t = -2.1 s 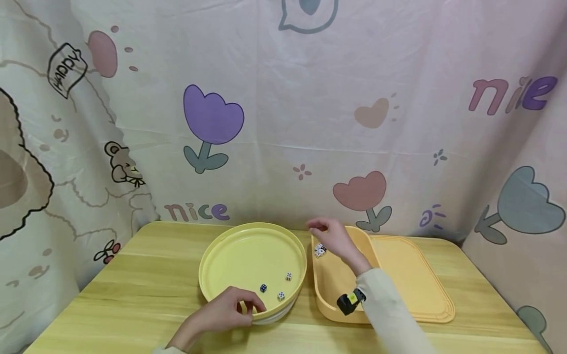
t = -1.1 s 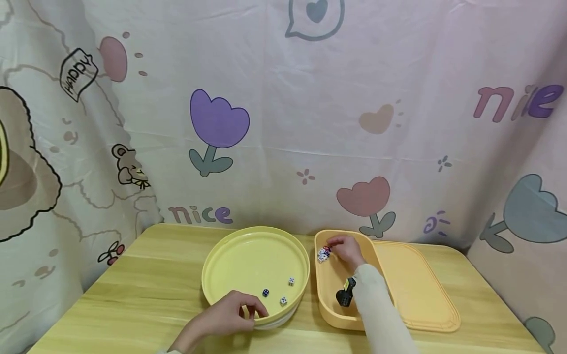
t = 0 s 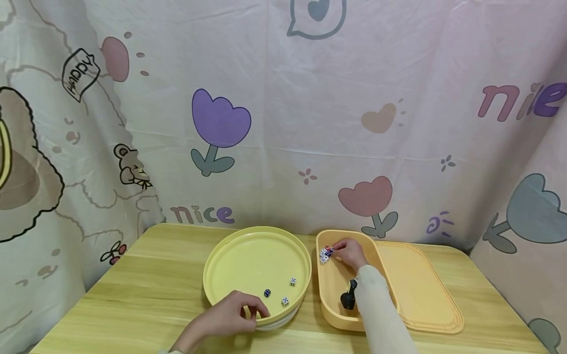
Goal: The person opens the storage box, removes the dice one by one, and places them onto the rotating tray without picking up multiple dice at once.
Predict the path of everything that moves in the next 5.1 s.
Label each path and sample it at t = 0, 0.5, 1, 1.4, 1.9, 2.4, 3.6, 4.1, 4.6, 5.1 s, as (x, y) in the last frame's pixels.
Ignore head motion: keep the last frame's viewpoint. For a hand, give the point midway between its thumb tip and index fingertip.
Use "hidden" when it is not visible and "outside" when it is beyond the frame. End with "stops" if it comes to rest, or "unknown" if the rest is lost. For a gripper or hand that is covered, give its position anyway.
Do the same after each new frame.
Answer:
blue die: (331, 250) (330, 249) (331, 234) (327, 232) (318, 247) (305, 261) (290, 293) stops
right hand: (328, 256) (328, 252) (326, 238) (322, 237) (311, 251) (298, 267) (291, 278) (296, 272) (309, 250) (326, 232)

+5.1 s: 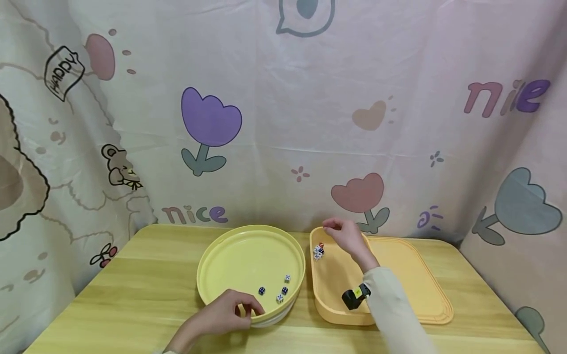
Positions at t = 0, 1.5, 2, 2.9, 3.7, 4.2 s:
blue die: (321, 252) (321, 252) (320, 252) (320, 250) (323, 231) (313, 247)
right hand: (319, 229) (318, 255) (316, 258) (317, 256) (320, 236) (308, 253)

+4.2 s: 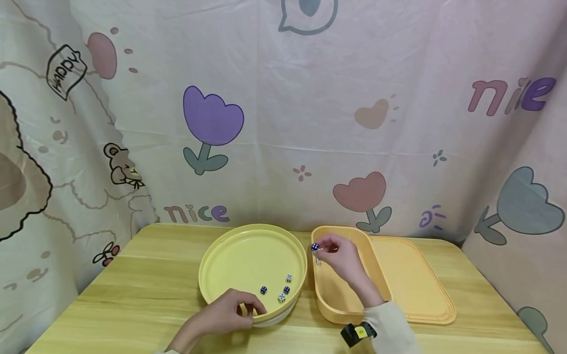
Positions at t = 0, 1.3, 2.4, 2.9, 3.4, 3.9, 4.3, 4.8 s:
blue die: (315, 247) (297, 265) (295, 274) stops
right hand: (310, 253) (291, 271) (298, 263) (305, 235) (324, 231) (323, 243) (319, 248) (319, 249)

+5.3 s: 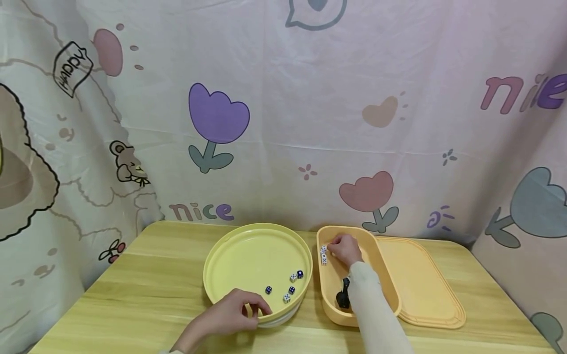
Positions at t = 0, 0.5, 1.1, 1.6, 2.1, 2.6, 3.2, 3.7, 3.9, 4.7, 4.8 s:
red die: (330, 246) (333, 244) (337, 232) (339, 228) (336, 239) (319, 255) (295, 269) (301, 261) (300, 262) (298, 282) (298, 282)
right hand: (326, 251) (328, 248) (331, 236) (332, 228) (330, 244) (313, 261) (289, 275) (294, 267) (294, 266) (297, 261) (298, 260)

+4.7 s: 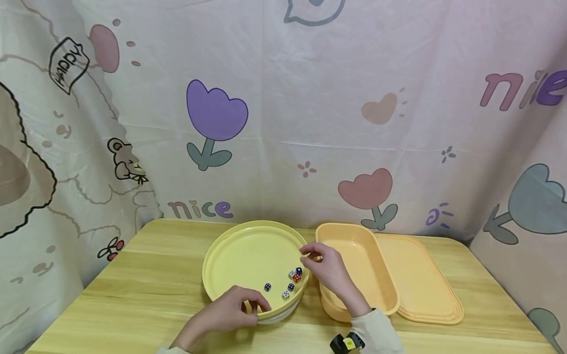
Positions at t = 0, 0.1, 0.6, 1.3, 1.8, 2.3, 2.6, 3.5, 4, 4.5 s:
right hand: (296, 259) (297, 257) (314, 227) (319, 238) (320, 247) (319, 251) (320, 252) (322, 243) (320, 242) (312, 255)

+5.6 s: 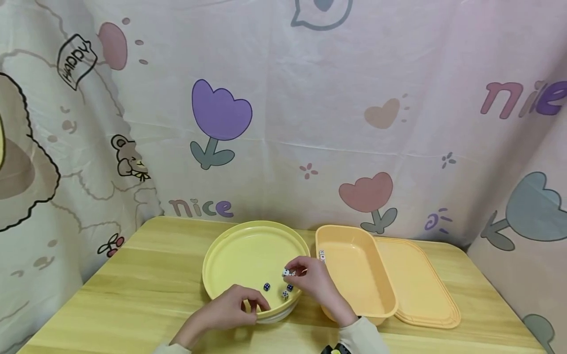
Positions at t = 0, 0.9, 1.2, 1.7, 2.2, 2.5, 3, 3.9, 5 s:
white die: (286, 272) (283, 288) stops
right hand: (280, 278) (280, 274) (279, 275) (300, 244) (319, 238) (318, 248) (322, 260) (320, 264) (324, 255)

